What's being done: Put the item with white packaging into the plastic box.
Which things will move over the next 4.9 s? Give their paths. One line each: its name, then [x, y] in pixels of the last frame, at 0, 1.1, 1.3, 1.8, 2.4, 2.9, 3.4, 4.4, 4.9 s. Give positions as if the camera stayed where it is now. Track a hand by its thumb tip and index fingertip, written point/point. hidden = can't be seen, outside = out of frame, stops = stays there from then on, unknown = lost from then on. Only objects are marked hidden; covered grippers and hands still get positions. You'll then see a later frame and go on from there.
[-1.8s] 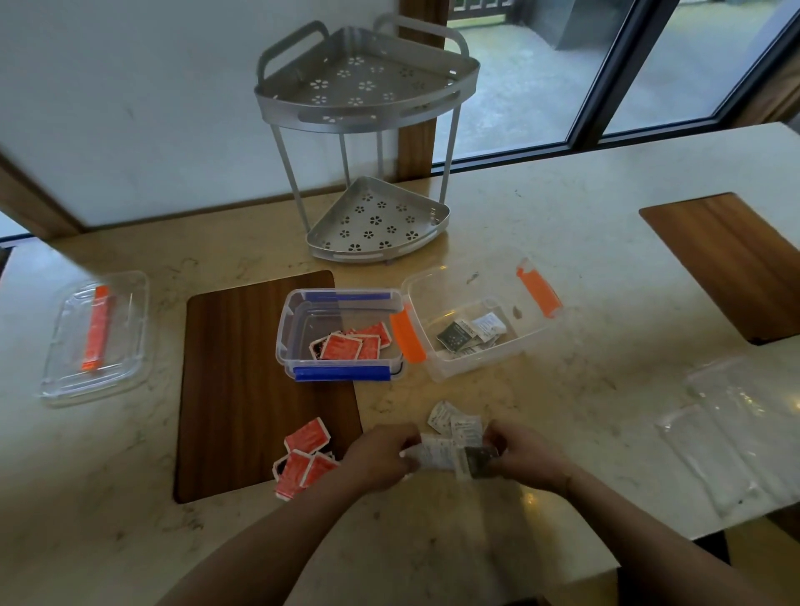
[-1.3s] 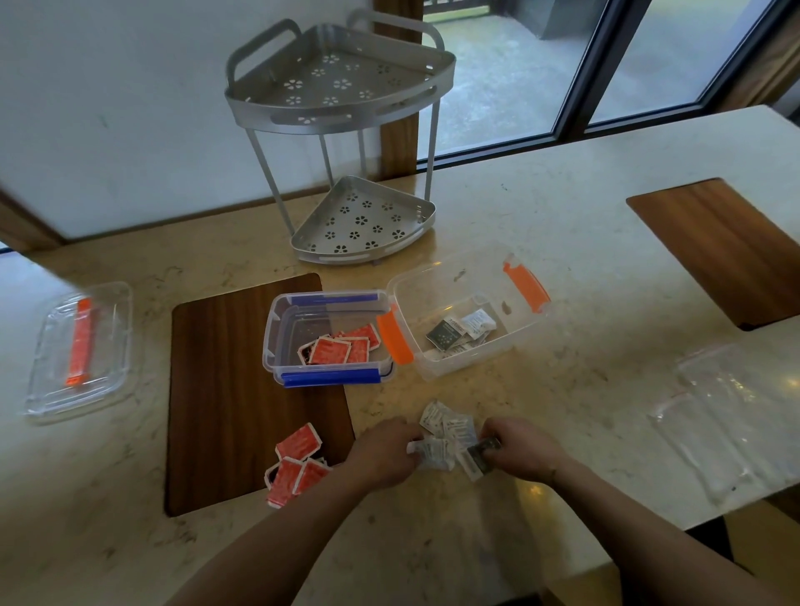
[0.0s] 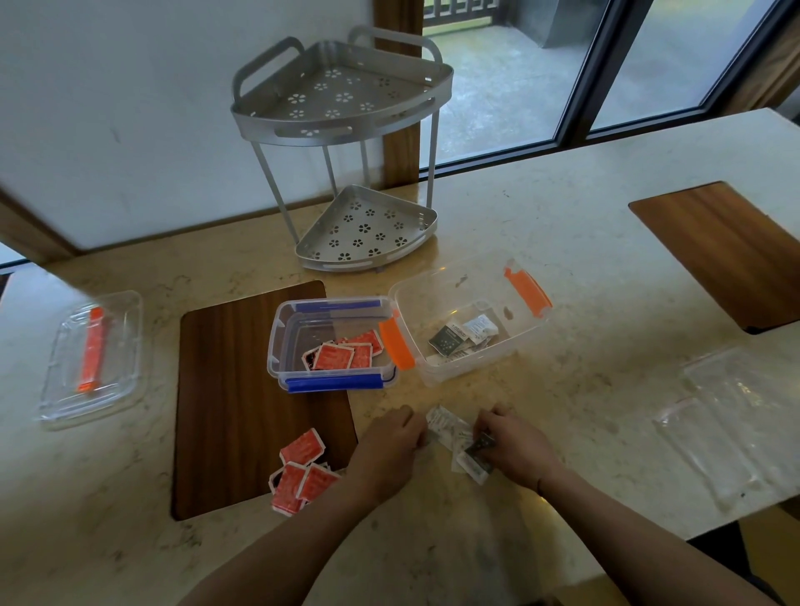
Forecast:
bunch of white and dark sachets: hidden [419, 461] [417, 466] [418, 455] [449, 428] [425, 437] [410, 464] [421, 453] [452, 304]
bunch of white and dark sachets: [474, 459] [481, 462] [480, 463] [481, 462] [473, 459] [479, 438] [476, 462] [487, 444] [508, 289]
left hand: [421, 438]/[427, 433] [416, 468]/[412, 439] [416, 475]/[409, 454] [423, 462]/[424, 443] [452, 433]/[451, 413] [424, 431]/[427, 423] [402, 474]/[415, 440] [420, 452]/[428, 429] [449, 303]/[445, 287]
right hand: [477, 444]/[477, 431] [495, 453]/[489, 440] [494, 451]/[486, 440] [502, 462]/[502, 450] [483, 455]/[477, 434] [485, 438]/[476, 427] [477, 457]/[471, 431] [486, 450]/[479, 431] [499, 294]/[484, 275]

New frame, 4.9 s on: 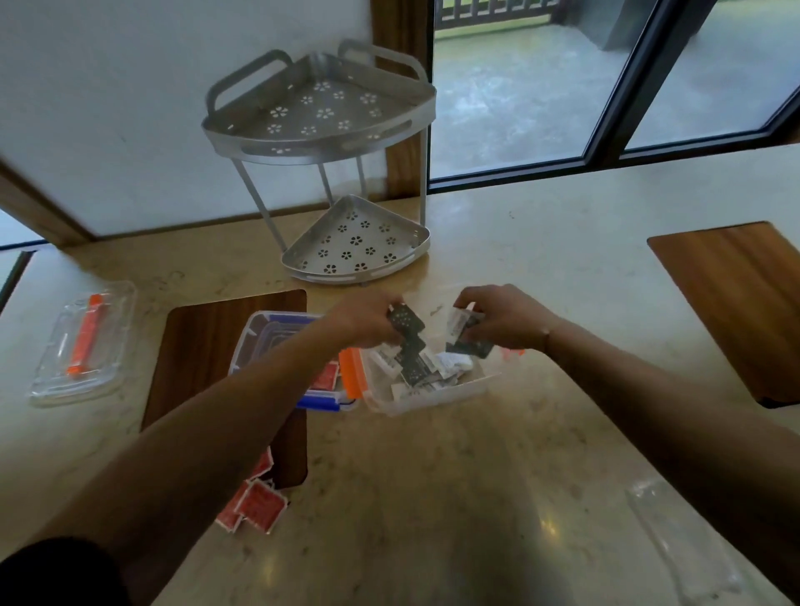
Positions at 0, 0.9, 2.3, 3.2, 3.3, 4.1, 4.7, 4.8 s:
bunch of white and dark sachets: [408, 340] [419, 379] [415, 368] stops
bunch of white and dark sachets: [466, 332] [441, 367] stops
bunch of red sachets: [260, 465] hidden [252, 467] [262, 462] [267, 463] [233, 464] [235, 484] [245, 489]
bunch of red sachets: [260, 506] hidden [232, 514] [245, 499] [237, 510] [239, 511] [305, 506] [300, 498]
left hand: [406, 338]/[406, 319] [422, 372]/[422, 349] [236, 505]/[231, 480] [246, 457]/[259, 436] [250, 459]/[263, 443] [223, 469]/[234, 440] [220, 491]/[248, 454] [229, 498]/[261, 456]
right hand: [459, 335]/[450, 312] [450, 365]/[433, 344] [248, 507]/[266, 485] [262, 497]/[264, 486] [248, 505]/[250, 492] [247, 501]/[262, 491] [313, 500]/[324, 490] [308, 496]/[319, 485]

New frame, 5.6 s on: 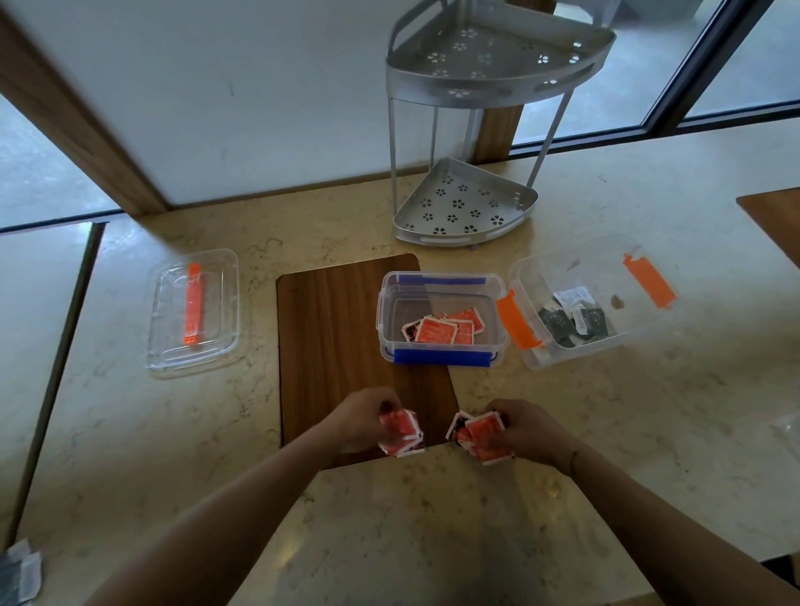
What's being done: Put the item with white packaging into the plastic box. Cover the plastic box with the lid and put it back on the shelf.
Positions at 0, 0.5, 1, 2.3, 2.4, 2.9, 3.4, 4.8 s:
bunch of red sachets: [400, 431] [415, 305] [416, 325] [417, 324] [417, 324] [417, 324] hidden hidden
bunch of red sachets: [481, 436] [460, 313] [452, 330] [456, 324] [456, 324] [456, 324] hidden hidden
left hand: [401, 434]/[405, 408] [418, 310]/[415, 292] [417, 319]/[419, 314] [565, 381]/[507, 238] [706, 454]/[615, 249] unknown
right hand: [478, 432]/[478, 421] [457, 314]/[461, 313] [448, 317]/[445, 313] [718, 335]/[733, 217] outside unknown

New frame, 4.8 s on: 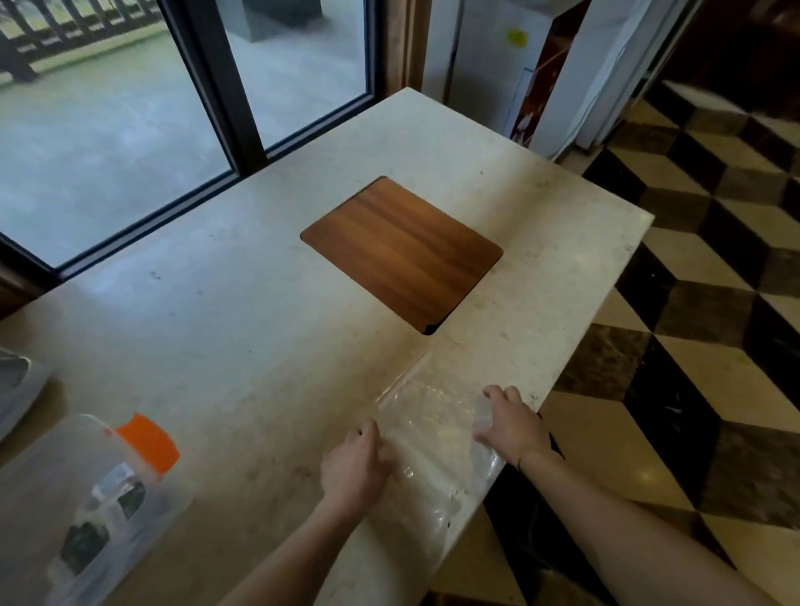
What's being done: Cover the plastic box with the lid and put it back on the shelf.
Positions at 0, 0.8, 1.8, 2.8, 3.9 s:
small clear zip bag: [410, 481] [435, 467] [728, 482] [579, 546] hidden
large clear zip bag: [440, 419] [485, 421] outside [600, 584] hidden
left hand: [388, 456]/[375, 437] [414, 431]/[416, 434] [680, 456]/[684, 459] [572, 539]/[574, 540] [537, 529]/[531, 533]
right hand: [474, 429]/[485, 392] [533, 444]/[540, 439] outside [643, 586]/[637, 578] [582, 562]/[579, 564]

